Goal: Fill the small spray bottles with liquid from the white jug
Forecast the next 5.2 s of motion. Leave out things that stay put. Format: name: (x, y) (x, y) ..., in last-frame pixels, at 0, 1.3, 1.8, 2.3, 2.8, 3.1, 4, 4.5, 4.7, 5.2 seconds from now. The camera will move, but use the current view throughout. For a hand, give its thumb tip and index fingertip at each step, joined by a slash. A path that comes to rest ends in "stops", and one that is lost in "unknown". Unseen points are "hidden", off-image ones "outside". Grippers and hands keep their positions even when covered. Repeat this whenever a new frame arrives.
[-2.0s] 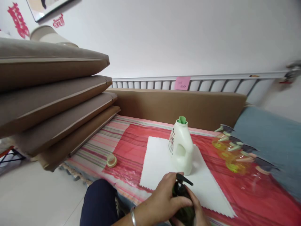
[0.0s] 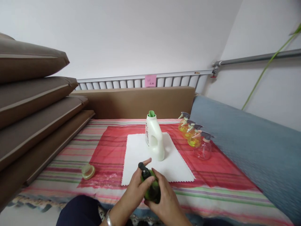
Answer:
white detergent jug: (154, 137) (155, 134) (151, 134) (133, 156) (142, 149) stops
dark green bottle: (152, 188) hidden hidden hidden (183, 135) (182, 133) (174, 131) (178, 123) (176, 122) (174, 123)
black pump head with tube: (143, 169) (158, 142) (154, 142) (125, 156) (133, 148) stops
left hand: (154, 177)/(151, 165) (164, 141)/(160, 141) (158, 142)/(156, 142) (129, 161)/(130, 160) (128, 146)/(132, 144) stops

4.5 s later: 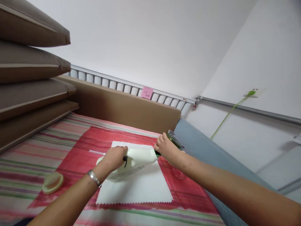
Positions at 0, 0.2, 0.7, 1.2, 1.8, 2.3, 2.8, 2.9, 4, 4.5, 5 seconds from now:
white detergent jug: (133, 163) (132, 162) (132, 163) (128, 161) (132, 156) stops
dark green bottle: (171, 141) (169, 140) (167, 141) (167, 151) (165, 207) (139, 217) (125, 225) outside (145, 189) (145, 191) (144, 193)
black pump head with tube: (125, 159) (124, 160) (124, 161) (114, 161) (118, 158) (103, 154) (109, 179) (109, 181) (140, 170) stops
left hand: (120, 156)/(124, 154) (119, 156)/(123, 154) (118, 157)/(123, 156) (113, 159)/(116, 156) (125, 158)/(123, 155) (113, 145)/(113, 146) (119, 159)/(123, 157) (120, 162)/(124, 159) (144, 175)/(140, 168) (142, 177)/(138, 164) (145, 179)/(138, 163)
right hand: (166, 153)/(157, 146) (165, 154)/(154, 145) (160, 155)/(152, 147) (170, 159)/(168, 143) (165, 219)/(170, 190) outside/(144, 196) outside/(130, 197) outside/(130, 196) (142, 209)/(148, 173) (142, 212)/(146, 174) (143, 213)/(146, 175)

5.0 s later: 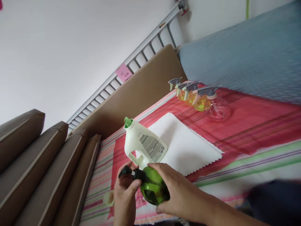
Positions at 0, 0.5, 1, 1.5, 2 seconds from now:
left hand: (137, 177)/(130, 162) (139, 179)/(131, 159) (137, 178)/(128, 162) (141, 183)/(128, 160) (142, 181)/(131, 160)
right hand: (162, 208)/(149, 165) (161, 205)/(149, 164) (162, 202)/(149, 165) (164, 207)/(149, 167) (164, 210)/(150, 168)

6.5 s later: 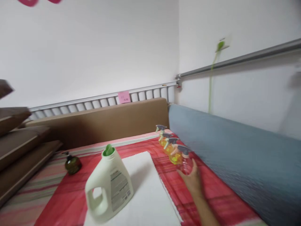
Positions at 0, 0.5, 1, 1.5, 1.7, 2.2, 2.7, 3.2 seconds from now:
clear pink bottle: (186, 164) (134, 216) outside outside outside outside outside outside
grey and pink spray head: (183, 151) (132, 177) outside (75, 225) (76, 219) (63, 215) (40, 205) (54, 214)
right hand: (179, 167)/(193, 158) (132, 225)/(136, 185) outside outside/(90, 220) outside/(90, 218) outside/(99, 207) outside/(104, 206) outside/(105, 206)

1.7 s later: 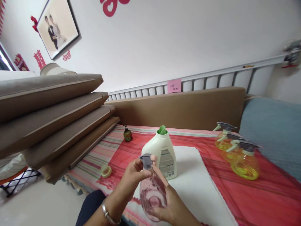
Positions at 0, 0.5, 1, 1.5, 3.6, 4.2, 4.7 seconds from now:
white detergent jug: (161, 153) (161, 153) (161, 153) (161, 153) (149, 169) (144, 167) (146, 167)
clear pink bottle: (153, 196) (154, 184) (154, 185) (156, 186) (207, 169) (196, 149) (195, 145)
grey and pink spray head: (149, 161) (141, 155) (133, 144) (138, 152) (129, 159) (129, 156) (133, 156)
left hand: (154, 173)/(154, 161) (150, 164)/(145, 154) (140, 150)/(137, 142) (143, 156)/(139, 146) (140, 161)/(141, 152) (138, 156)/(137, 149) (140, 157)/(140, 149)
right hand: (153, 209)/(151, 168) (155, 198)/(156, 165) (155, 200)/(158, 167) (156, 201)/(158, 167) (206, 174)/(218, 157) (199, 159)/(195, 135) (205, 154)/(188, 133)

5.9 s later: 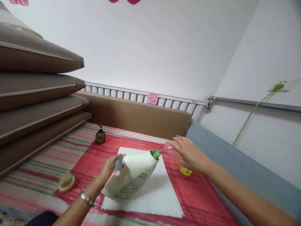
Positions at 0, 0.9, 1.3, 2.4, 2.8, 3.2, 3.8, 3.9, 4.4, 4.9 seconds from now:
white detergent jug: (132, 175) (132, 177) (132, 176) (123, 177) (132, 151) (139, 151) (144, 151) stops
clear pink bottle: (172, 151) (171, 147) (167, 144) (163, 150) (177, 174) (162, 178) (147, 189) (146, 189) (148, 191) (157, 194)
grey and pink spray head: (118, 165) (120, 167) (119, 167) (109, 173) (110, 152) (123, 152) (113, 148) (119, 145) (131, 155) (139, 160)
left hand: (123, 156)/(126, 156) (123, 158)/(127, 157) (121, 157)/(127, 157) (111, 163)/(117, 160) (121, 150)/(118, 142) (131, 151)/(127, 145) (124, 142)/(123, 137) (129, 138)/(131, 134) (142, 150)/(144, 146) unknown
right hand: (182, 155)/(168, 141) (182, 150)/(165, 142) (171, 148)/(158, 142) (172, 154)/(156, 140) (176, 177)/(183, 162) (162, 182)/(165, 166) (150, 202)/(149, 176) (150, 203)/(148, 177) (151, 205)/(150, 176) (158, 209)/(155, 176)

